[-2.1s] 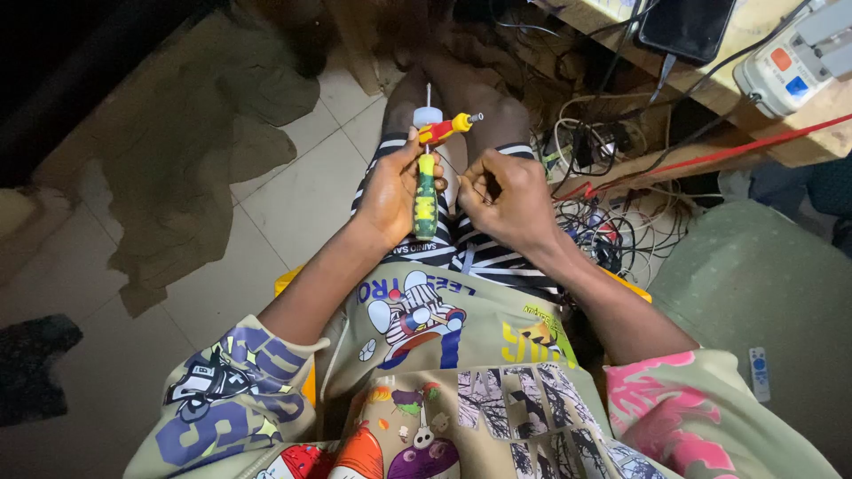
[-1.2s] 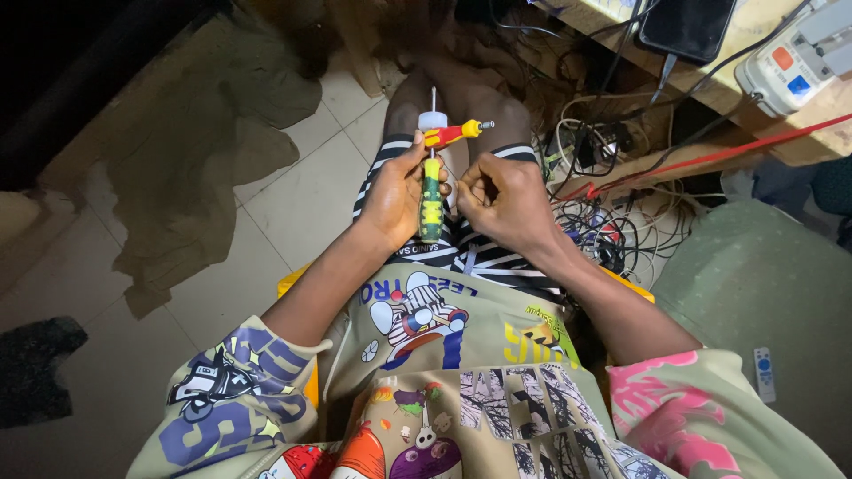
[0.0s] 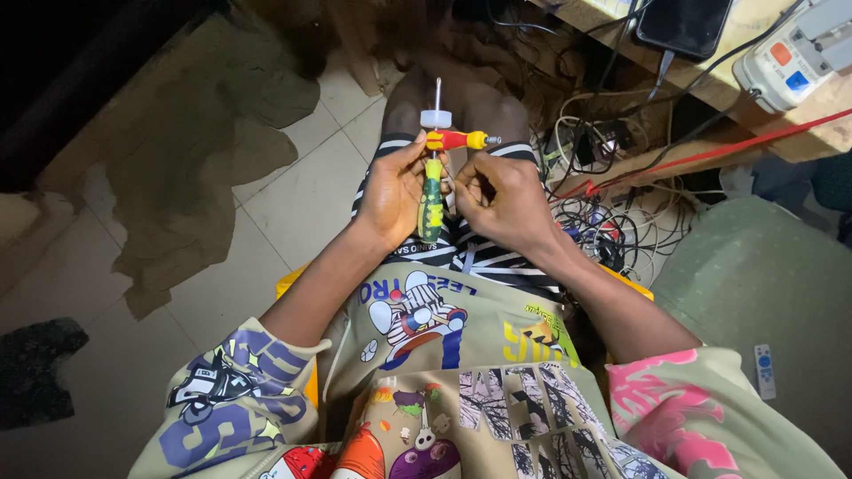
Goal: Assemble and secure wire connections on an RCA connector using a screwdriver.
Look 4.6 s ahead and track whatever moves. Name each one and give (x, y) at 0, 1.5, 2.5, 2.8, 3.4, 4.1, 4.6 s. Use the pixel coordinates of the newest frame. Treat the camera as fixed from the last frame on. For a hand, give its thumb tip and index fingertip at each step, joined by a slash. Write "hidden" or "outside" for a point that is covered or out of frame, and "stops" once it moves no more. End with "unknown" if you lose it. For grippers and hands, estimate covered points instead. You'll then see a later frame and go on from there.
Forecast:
green and yellow screwdriver with white cap: (431, 189) (427, 188) (412, 172) (416, 166) (422, 162) (428, 181) (429, 191)
small red and yellow driver with metal tip: (458, 140) (455, 152) (428, 132) (426, 119) (431, 114) (449, 142) (440, 152)
left hand: (417, 134)/(441, 142) (405, 142)/(428, 140) (381, 130)/(410, 115) (380, 128)/(414, 104) (390, 122)/(429, 107) (414, 137)/(444, 124) (415, 139)/(454, 137)
right hand: (459, 187)/(466, 186) (458, 185)/(463, 177) (418, 233)/(427, 231) (421, 226)/(442, 228) (420, 221)/(450, 221) (465, 173)/(476, 157) (477, 154)/(477, 157)

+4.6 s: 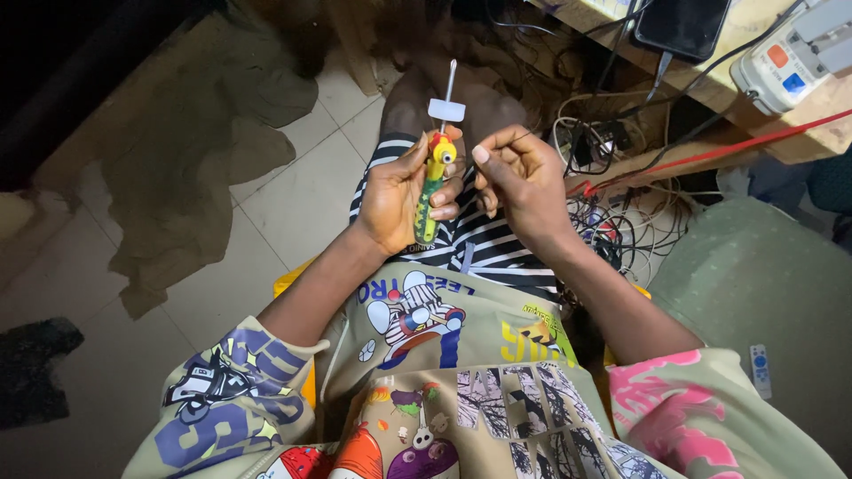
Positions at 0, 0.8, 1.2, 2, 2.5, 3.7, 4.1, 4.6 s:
green and yellow screwdriver with white cap: (431, 189) (439, 203) (441, 207) (443, 211) (433, 192) (448, 196) (455, 209) (449, 194)
small red and yellow driver with metal tip: (443, 150) (470, 185) (474, 194) (477, 201) (474, 168) (478, 175) (489, 190) (487, 176)
left hand: (418, 136)/(457, 135) (443, 167)/(481, 166) (450, 170)/(486, 182) (450, 176)/(483, 190) (441, 153)/(455, 176) (474, 218)/(451, 199) (475, 242)/(464, 215) (474, 221)/(463, 199)
right hand: (480, 152)/(480, 156) (519, 140)/(505, 115) (509, 158)/(495, 123) (494, 169)/(480, 156) (495, 164)/(501, 99) (482, 179)/(484, 169) (485, 166)/(480, 140) (497, 143)/(483, 148)

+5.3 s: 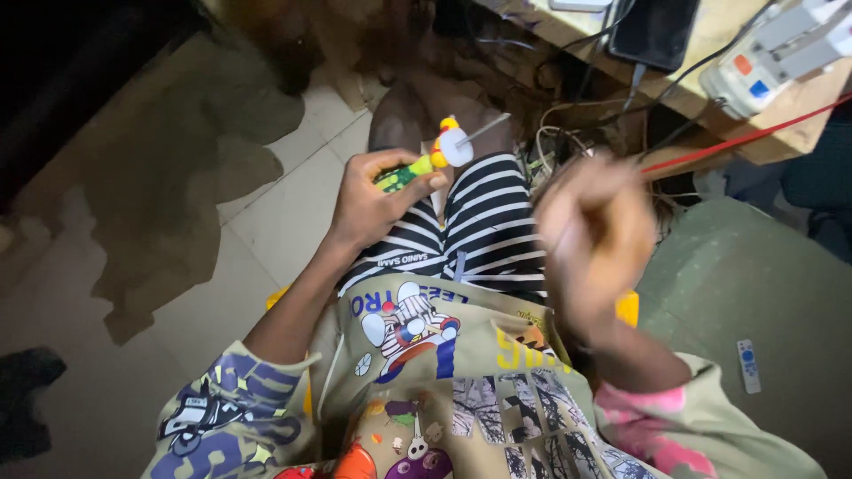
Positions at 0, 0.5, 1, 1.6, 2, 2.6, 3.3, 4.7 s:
green and yellow screwdriver with white cap: (413, 170) (407, 158) (399, 153) (390, 152) (404, 173) (401, 173) (398, 157) (396, 166)
small red and yellow driver with metal tip: (443, 141) (433, 125) (424, 119) (413, 131) (430, 143) (444, 158) (428, 158) (401, 128)
left hand: (440, 179)/(434, 174) (433, 165)/(427, 165) (423, 156)/(425, 156) (400, 140)/(413, 156) (409, 149)/(430, 158) (406, 157)/(429, 162) (432, 182)/(402, 144) (400, 146)/(399, 154)
right hand: (548, 211)/(553, 215) (445, 376)/(447, 350) (375, 398)/(384, 359) (445, 159)/(449, 150) (459, 149)/(460, 138) (459, 148)/(449, 151) (449, 155)/(440, 153) (436, 167)/(432, 180)

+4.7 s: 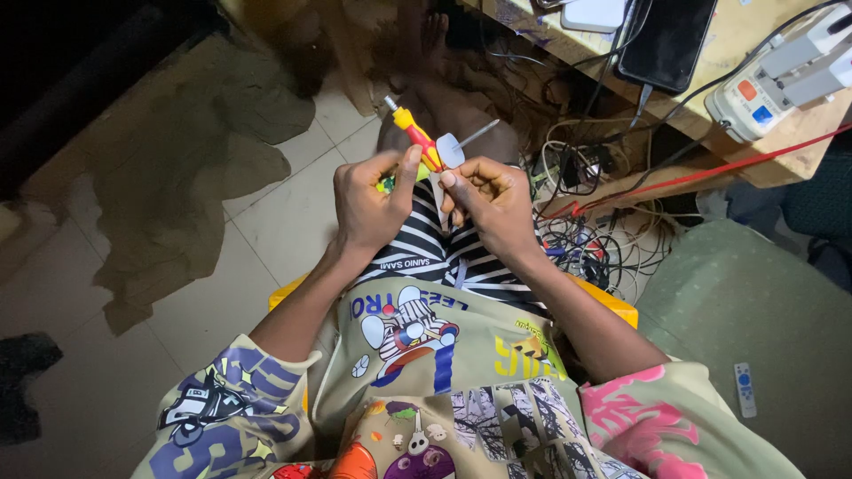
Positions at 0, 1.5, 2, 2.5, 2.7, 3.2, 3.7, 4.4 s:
green and yellow screwdriver with white cap: (410, 172) (422, 179) (416, 168) (411, 165) (410, 162) (407, 160) (448, 207) (419, 174)
small red and yellow driver with metal tip: (417, 136) (449, 162) (451, 149) (450, 148) (450, 149) (445, 154) (472, 189) (460, 166)
left hand: (416, 152)/(413, 161) (438, 185)/(443, 126) (434, 169)/(428, 122) (429, 164)/(413, 109) (427, 162)/(409, 102) (423, 161)/(411, 107) (448, 212)/(455, 194) (438, 179)/(436, 150)
right hand: (448, 175)/(444, 187) (475, 163)/(470, 119) (459, 167)/(461, 150) (460, 168)/(461, 157) (460, 172)/(463, 154) (457, 191)/(472, 152) (476, 183)/(476, 156) (486, 174)/(481, 172)

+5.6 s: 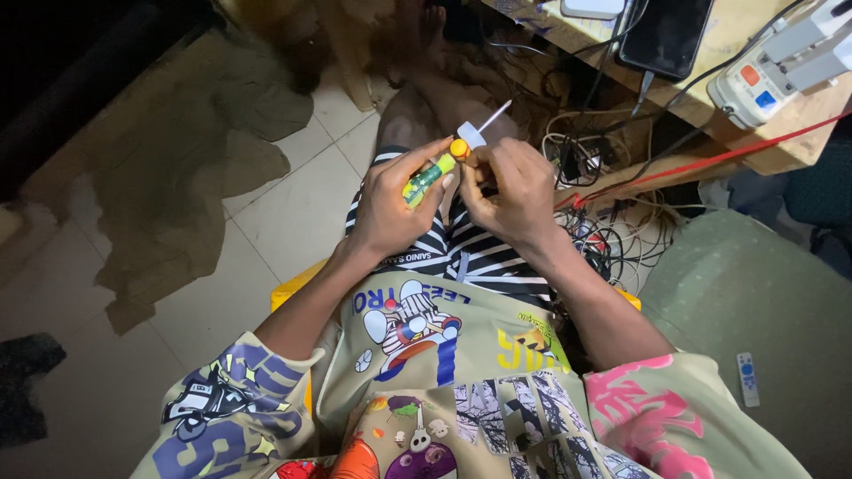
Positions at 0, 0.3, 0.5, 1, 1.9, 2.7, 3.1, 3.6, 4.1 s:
green and yellow screwdriver with white cap: (431, 174) (437, 176) (433, 173) (428, 172) (427, 179) (439, 186) (441, 190) (433, 179) (431, 180)
small red and yellow driver with metal tip: (461, 150) (464, 153) (458, 149) (453, 147) (456, 161) (469, 169) (468, 172) (465, 162) (468, 158)
left hand: (445, 180)/(446, 140) (447, 181)/(449, 143) (444, 179)/(444, 137) (442, 176)/(441, 129) (443, 185)/(450, 145) (453, 197)/(469, 150) (454, 200)/(471, 151) (441, 183)/(451, 131) (442, 178)/(455, 141)
right hand: (466, 165)/(477, 160) (464, 179)/(481, 171) (464, 178)/(479, 171) (460, 178)/(454, 175) (461, 165)/(471, 148) (473, 164)/(484, 151) (478, 159)/(488, 146) (456, 177)/(456, 173) (458, 169)/(453, 163)

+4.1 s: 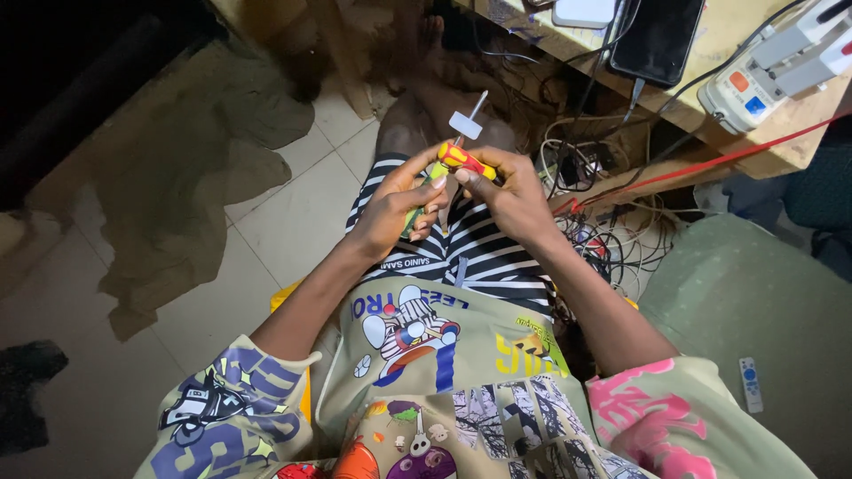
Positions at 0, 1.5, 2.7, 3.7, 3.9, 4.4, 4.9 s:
green and yellow screwdriver with white cap: (431, 184) (398, 158) (529, 213) (427, 177) (429, 207) (413, 233) (413, 240)
small red and yellow driver with metal tip: (467, 162) (438, 125) (563, 187) (432, 148) (446, 182) (430, 210) (423, 213)
left hand: (442, 182)/(455, 146) (414, 163)/(410, 123) (547, 215)/(542, 180) (460, 187)/(445, 185) (454, 212)/(455, 211) (441, 236)/(440, 237) (439, 243)/(438, 256)
right hand: (457, 173)/(452, 167) (448, 183)/(456, 159) (438, 152)/(441, 152) (493, 188)/(497, 184) (483, 199)/(488, 194) (476, 221)/(477, 224) (496, 225)/(496, 228)

